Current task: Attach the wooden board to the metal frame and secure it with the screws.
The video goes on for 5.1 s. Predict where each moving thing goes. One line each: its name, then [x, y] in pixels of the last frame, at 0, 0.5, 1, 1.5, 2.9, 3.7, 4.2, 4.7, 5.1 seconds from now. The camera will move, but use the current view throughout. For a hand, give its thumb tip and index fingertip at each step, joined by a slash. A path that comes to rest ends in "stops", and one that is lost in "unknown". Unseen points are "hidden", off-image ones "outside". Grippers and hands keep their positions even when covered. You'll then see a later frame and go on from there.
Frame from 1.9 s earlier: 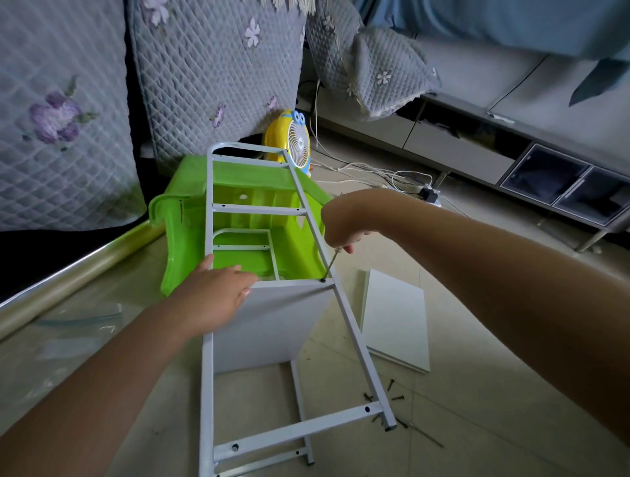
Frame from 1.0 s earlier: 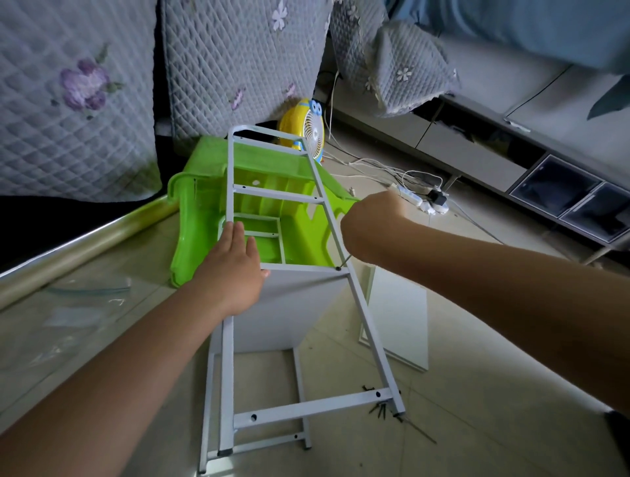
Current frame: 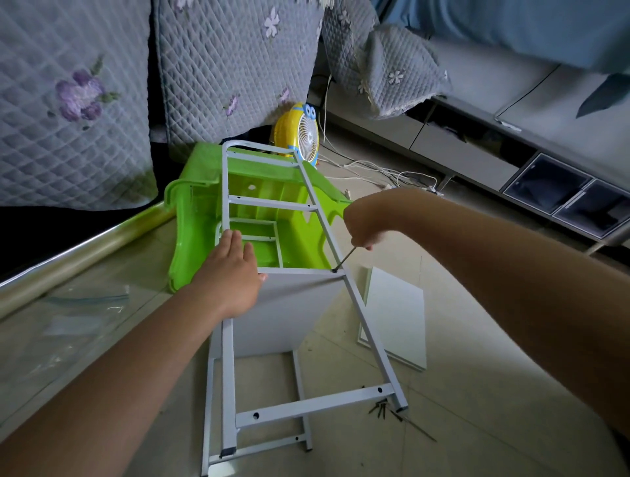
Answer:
small clear-handled screwdriver: [351, 252] [351, 252] [348, 255] [356, 255] [378, 431] [372, 423] stops
black screw: hidden hidden hidden hidden hidden hidden [380, 274] [279, 247] [276, 252]
left hand: [262, 267]/[243, 234] [261, 269]/[241, 236] [258, 267]/[241, 233] [259, 267]/[245, 231] [371, 294]/[363, 265] [370, 295]/[364, 264] [327, 281]/[318, 232] [231, 270]/[228, 270] [242, 275]/[234, 269]
right hand: [360, 239]/[365, 244] [364, 233]/[360, 235] [351, 236]/[357, 232] [360, 242]/[373, 256] [392, 420]/[392, 422] [376, 394]/[372, 390] [385, 277]/[381, 274] [288, 246]/[283, 242] [283, 253]/[281, 250]

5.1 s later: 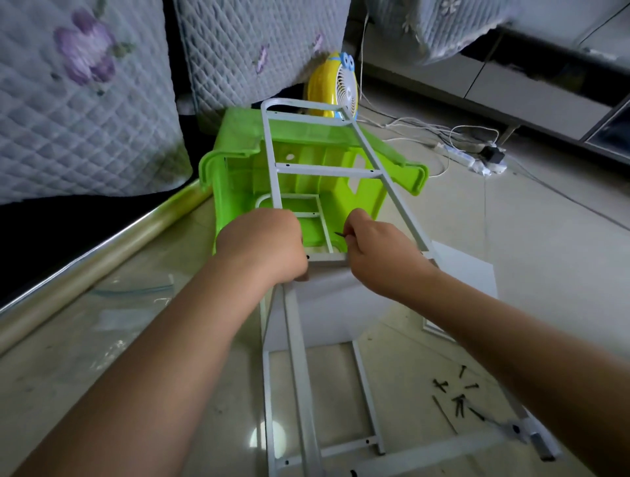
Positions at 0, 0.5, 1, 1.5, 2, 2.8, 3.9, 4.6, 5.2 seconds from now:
black screw: [340, 234] [338, 227] [332, 235] [308, 246] [307, 251] hidden [305, 252] stops
left hand: [301, 266]/[291, 258] [281, 250]/[280, 250] [307, 269]/[293, 212] [306, 273]/[288, 211] [301, 274]/[286, 212] [301, 279]/[286, 212] [301, 280]/[284, 208] [292, 274]/[275, 202] [467, 298]/[449, 245]
right hand: [351, 236]/[346, 231] [348, 229]/[347, 225] [336, 226]/[332, 228] [302, 225]/[290, 230] [300, 234]/[284, 239] [298, 243]/[291, 234] [294, 241]/[300, 240] [361, 233]/[362, 239] [463, 426]/[456, 421]

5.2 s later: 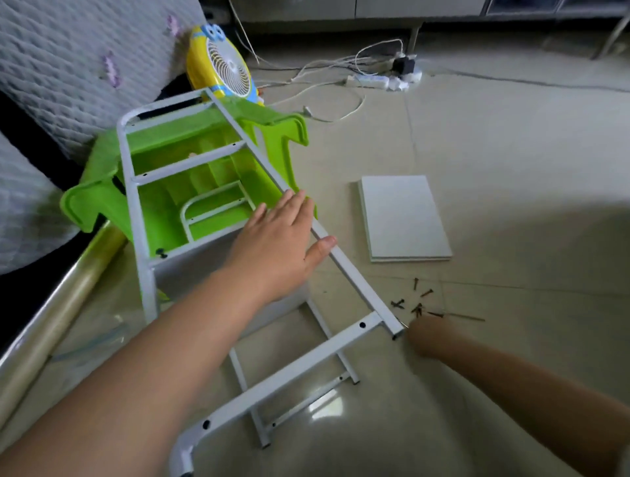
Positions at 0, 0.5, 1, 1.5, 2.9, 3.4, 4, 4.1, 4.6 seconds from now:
small clear-handled screwdriver: [408, 329] [406, 296] [223, 130] [30, 197] outside outside outside outside outside
left hand: [330, 233]/[312, 190] [339, 241]/[313, 193] [219, 238]/[193, 219] [179, 268]/[159, 219] [113, 293]/[132, 214] [179, 290]/[144, 220] [176, 293]/[145, 222] [126, 320]/[145, 219] [172, 290]/[143, 220]
right hand: [419, 334]/[417, 332] [404, 285]/[402, 287] [264, 129]/[244, 126] [146, 151]/[124, 128] [87, 173]/[99, 166] [64, 180]/[105, 165] [62, 192]/[122, 176] [67, 186]/[119, 178] [72, 185]/[119, 168]

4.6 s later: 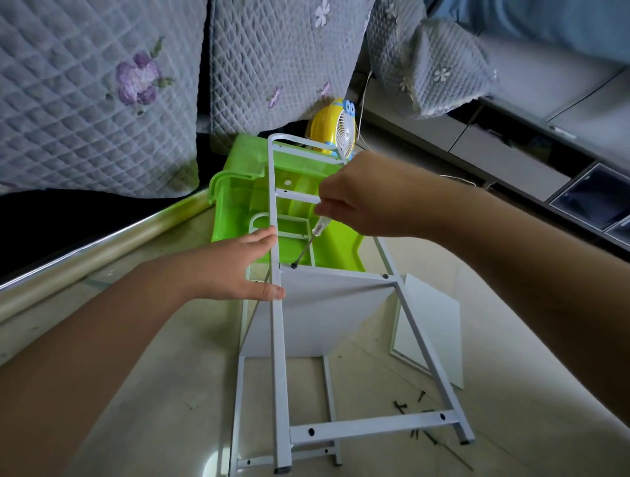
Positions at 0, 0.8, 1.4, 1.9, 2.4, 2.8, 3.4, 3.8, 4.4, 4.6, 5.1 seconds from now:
small clear-handled screwdriver: [320, 226] [315, 223] [313, 229] [320, 228] [325, 226] [317, 229] [323, 235] [320, 245] [313, 236] [311, 239] [324, 246]
left hand: [286, 295]/[281, 227] [285, 294]/[281, 228] [285, 292]/[279, 225] [285, 293]/[279, 225] [303, 301]/[283, 226] [285, 292]/[279, 225] [293, 292]/[279, 229] [292, 295]/[281, 231] [288, 288]/[278, 227] [297, 292]/[278, 228] [290, 290]/[279, 233]
right hand: [307, 197]/[326, 198] [299, 196]/[331, 204] [301, 212]/[322, 200] [324, 218]/[319, 205] [323, 203]/[340, 226] [315, 216]/[314, 205] [320, 214]/[338, 214] [313, 225]/[331, 219] [315, 218]/[325, 217] [301, 222]/[318, 207] [326, 216]/[339, 228]

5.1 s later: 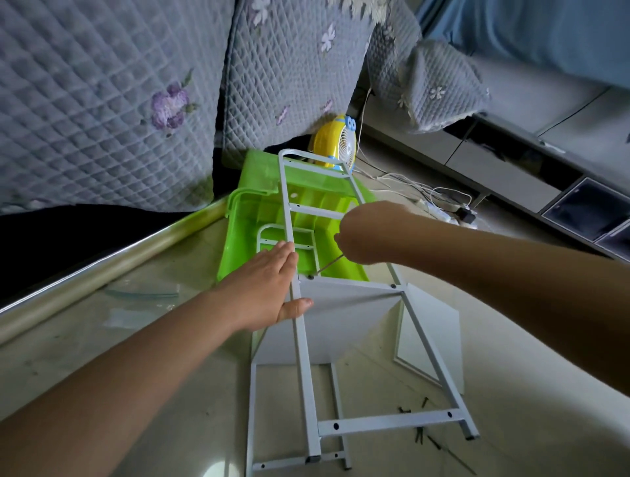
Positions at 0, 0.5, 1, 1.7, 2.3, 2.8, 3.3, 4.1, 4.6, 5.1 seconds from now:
small clear-handled screwdriver: [340, 258] [329, 255] [334, 257] [335, 244] [327, 255] [343, 247] [422, 247] [406, 450] [433, 461] [435, 468]
left hand: [309, 298]/[295, 245] [313, 294]/[294, 241] [315, 302]/[298, 245] [314, 306]/[299, 247] [317, 299]/[294, 242] [308, 301]/[296, 244] [337, 313]/[302, 247] [428, 320]/[390, 291] [423, 323]/[390, 299] [411, 301]/[396, 299]
right hand: [342, 231]/[353, 241] [327, 248]/[343, 234] [332, 236]/[348, 247] [338, 229]/[348, 245] [322, 245]/[333, 236] [344, 239]/[357, 256] [433, 248]/[425, 260] [417, 470]/[415, 463] [451, 475]/[448, 464] [465, 395]/[460, 399]

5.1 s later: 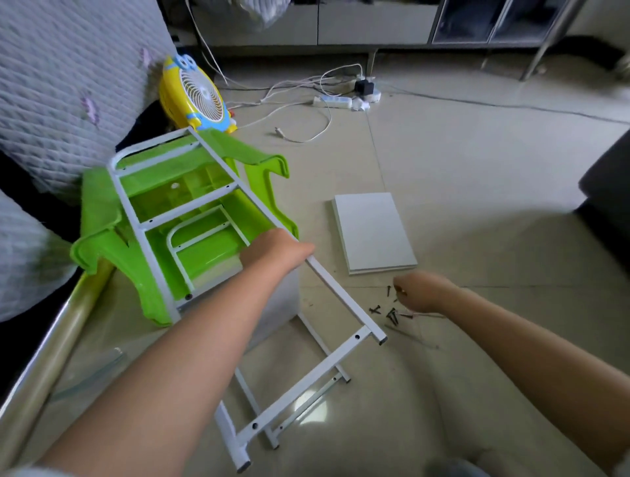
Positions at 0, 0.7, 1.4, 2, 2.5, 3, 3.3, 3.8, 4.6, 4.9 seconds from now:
white metal rack frame with attached board: [234, 283] [185, 328] [165, 385] [158, 439] [159, 396] [182, 461] [191, 467] [204, 468] [275, 329] [270, 311]
left hand: [306, 245]/[292, 252] [279, 314]/[264, 306] [249, 311]/[255, 308] [224, 392]/[201, 405] [135, 423]/[116, 433] [173, 463]/[145, 472] [174, 470]/outside outside [227, 338]/[197, 311] [256, 308]/[229, 305]
right hand: [399, 286]/[400, 288] [326, 256]/[317, 250] [328, 262]/[309, 242] [283, 283]/[261, 261] [269, 323]/[279, 302] [339, 446]/[339, 449] [256, 355]/[244, 332] [238, 329]/[270, 350] [328, 249]/[342, 263] [319, 238]/[330, 266]

